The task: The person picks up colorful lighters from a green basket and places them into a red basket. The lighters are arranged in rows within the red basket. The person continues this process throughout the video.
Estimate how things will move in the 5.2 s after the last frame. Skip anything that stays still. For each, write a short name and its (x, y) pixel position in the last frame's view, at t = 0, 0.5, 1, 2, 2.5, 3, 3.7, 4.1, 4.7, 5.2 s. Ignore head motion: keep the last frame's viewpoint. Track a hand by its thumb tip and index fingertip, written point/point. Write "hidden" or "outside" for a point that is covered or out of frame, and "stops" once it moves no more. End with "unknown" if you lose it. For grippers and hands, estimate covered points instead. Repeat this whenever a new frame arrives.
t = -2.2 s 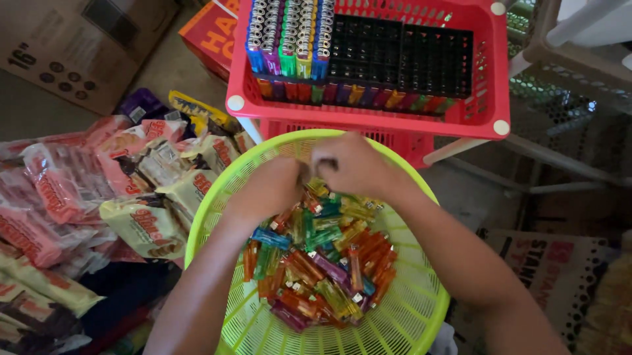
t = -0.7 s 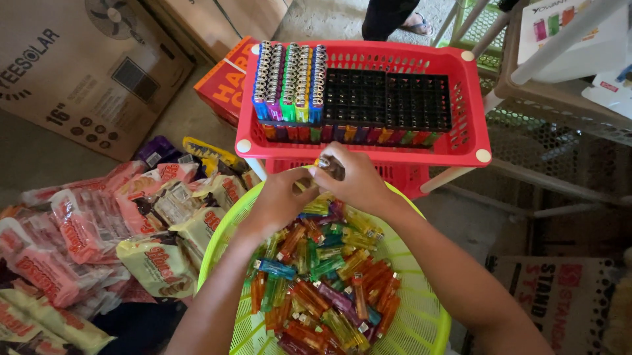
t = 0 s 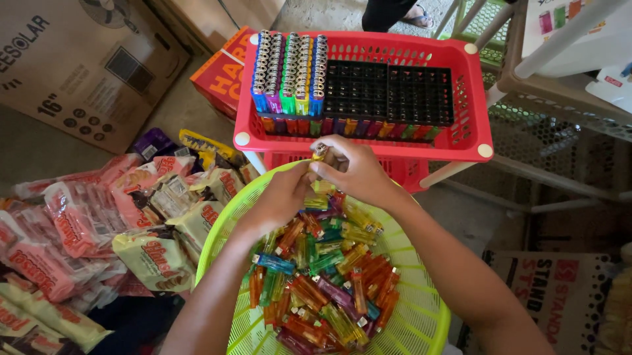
yellow lighter: (319, 153) (322, 148) (389, 97) (343, 50) (339, 44) (334, 54) (334, 49) stops
left hand: (311, 178)/(315, 169) (315, 173)/(319, 163) (337, 128)/(344, 111) (346, 117)/(341, 113) (332, 73)/(337, 54) (321, 65)/(329, 39) (280, 179)/(292, 172) (293, 206)/(293, 202) (298, 214)/(296, 196) (301, 208)/(299, 200)
right hand: (314, 166)/(313, 148) (317, 162)/(318, 145) (391, 97)/(399, 90) (348, 48)/(350, 33) (340, 45)/(342, 27) (334, 49)/(334, 31) (316, 177)/(316, 176) (322, 202)/(324, 197) (323, 201)/(322, 195) (322, 213)/(318, 185)

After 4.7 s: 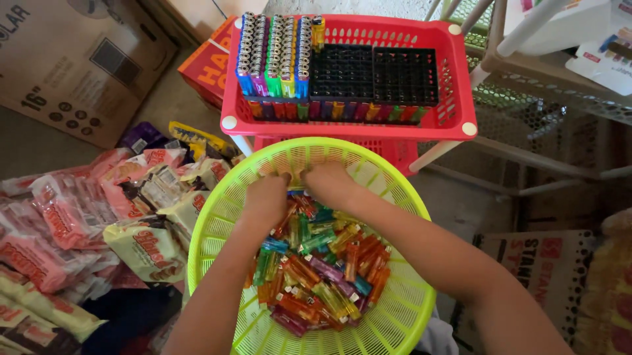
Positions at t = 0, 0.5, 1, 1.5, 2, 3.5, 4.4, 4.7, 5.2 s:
yellow lighter: hidden hidden hidden (304, 183) (303, 188) (308, 189) (321, 32) (320, 41) (318, 44)
left hand: (288, 199)/(286, 181) (290, 191)/(288, 185) (285, 185)/(292, 175) (288, 184)/(296, 175) (288, 183)/(296, 171) (298, 180)/(297, 178) (302, 35)/(316, 4) (301, 50)/(317, 18) (299, 55)/(316, 21)
right hand: (312, 186)/(311, 181) (311, 197)/(306, 170) (307, 201)/(308, 184) (301, 192)/(306, 184) (307, 182)/(307, 175) (317, 181)/(318, 173) (329, 21)/(327, 9) (328, 33)/(327, 21) (326, 37)/(325, 25)

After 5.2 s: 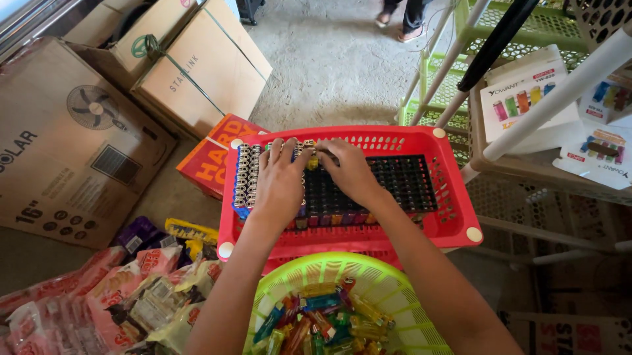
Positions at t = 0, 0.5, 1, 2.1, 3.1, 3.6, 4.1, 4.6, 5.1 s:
yellow lighter: hidden hidden hidden hidden hidden hidden (310, 317) (303, 311) (291, 300)
left hand: (294, 178)/(308, 147) (292, 185)/(302, 157) (288, 307)/(288, 309) outside/(321, 350) (285, 337)/(276, 339) (287, 333)/(281, 338) (290, 334)/(287, 314) (288, 328)/(285, 323) (279, 323)/(274, 313)
right hand: (319, 157)/(317, 146) (322, 165)/(320, 153) (314, 301)/(321, 299) (347, 319)/(346, 308) (346, 307)/(341, 295) (345, 326)/(348, 314) (326, 329)/(324, 323) (320, 322)/(315, 316) (303, 304)/(300, 286)

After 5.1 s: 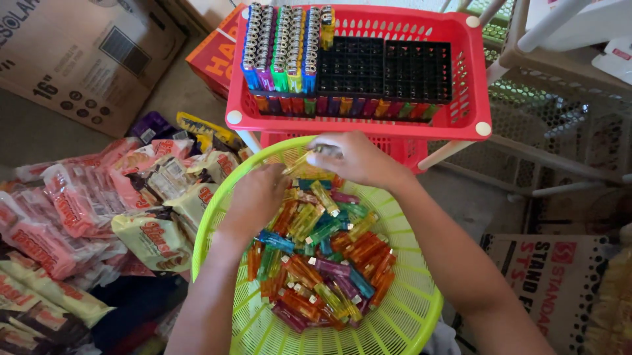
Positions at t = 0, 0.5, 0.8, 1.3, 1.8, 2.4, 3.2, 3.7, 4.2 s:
green plastic basket: (318, 258) (318, 258) (318, 258) (318, 258) (318, 258) (318, 258) (318, 258) (314, 243) (327, 254)
yellow lighter: (301, 161) (311, 143) (319, 90) (332, 23) (328, 29) (326, 31) stops
left hand: (288, 179)/(284, 174) (309, 168)/(305, 156) (309, 107)/(308, 88) (313, 44)/(324, 7) (311, 46)/(322, 14) (313, 43)/(317, 17) (296, 89)/(302, 67) (264, 138)/(257, 122) (287, 142)/(278, 149)
right hand: (312, 162)/(310, 150) (310, 148)/(301, 130) (322, 87)/(319, 69) (338, 19)/outside (331, 31)/(331, 11) (329, 31)/(331, 11) (326, 63)/(319, 46) (417, 202)/(423, 168) (424, 189)/(431, 170)

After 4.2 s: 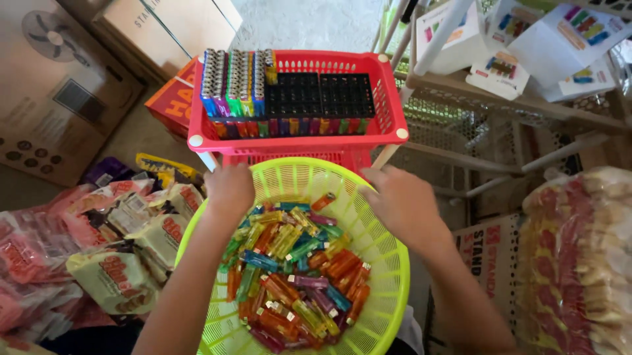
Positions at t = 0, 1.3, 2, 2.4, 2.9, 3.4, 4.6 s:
yellow lighter: hidden (276, 186) (274, 170) (278, 155) (273, 79) stops
left hand: (248, 170)/(241, 177) (276, 200)/(267, 185) (273, 187)/(271, 179) (274, 165)/(268, 149) (254, 109)/(269, 74) (259, 97)/(266, 74) (263, 90)/(265, 73)
right hand: (360, 192)/(365, 177) (275, 196)/(283, 185) (273, 177)/(271, 166) (281, 161)/(280, 150) (279, 83)/(281, 72) (277, 83)/(276, 72) (280, 87)/(275, 71)

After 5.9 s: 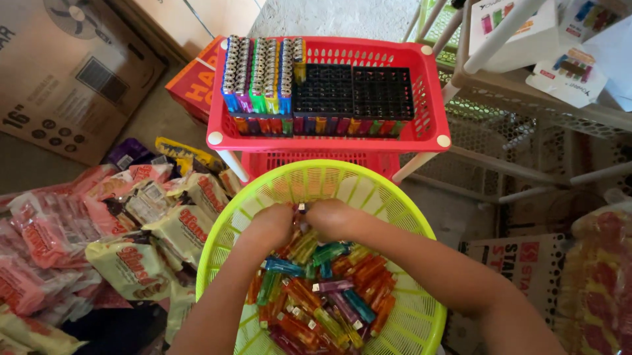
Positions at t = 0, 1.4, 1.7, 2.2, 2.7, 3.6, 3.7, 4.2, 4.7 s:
yellow lighter: hidden (304, 191) (300, 204) (301, 198) (305, 198) (306, 186) (306, 182) stops
left hand: (293, 227)/(290, 221) (296, 194)/(298, 177) (288, 194)/(293, 182) (298, 202)/(302, 186) (302, 200)/(303, 187) (309, 192)/(302, 177) (307, 192)/(300, 175) (299, 189)/(298, 168) (297, 188)/(297, 169)
right hand: (323, 243)/(308, 231) (307, 202)/(306, 188) (302, 196)/(305, 193) (307, 198)/(301, 194) (307, 204)/(303, 197) (311, 192)/(306, 182) (310, 189)/(306, 179) (309, 183)/(307, 172) (309, 183)/(308, 172)

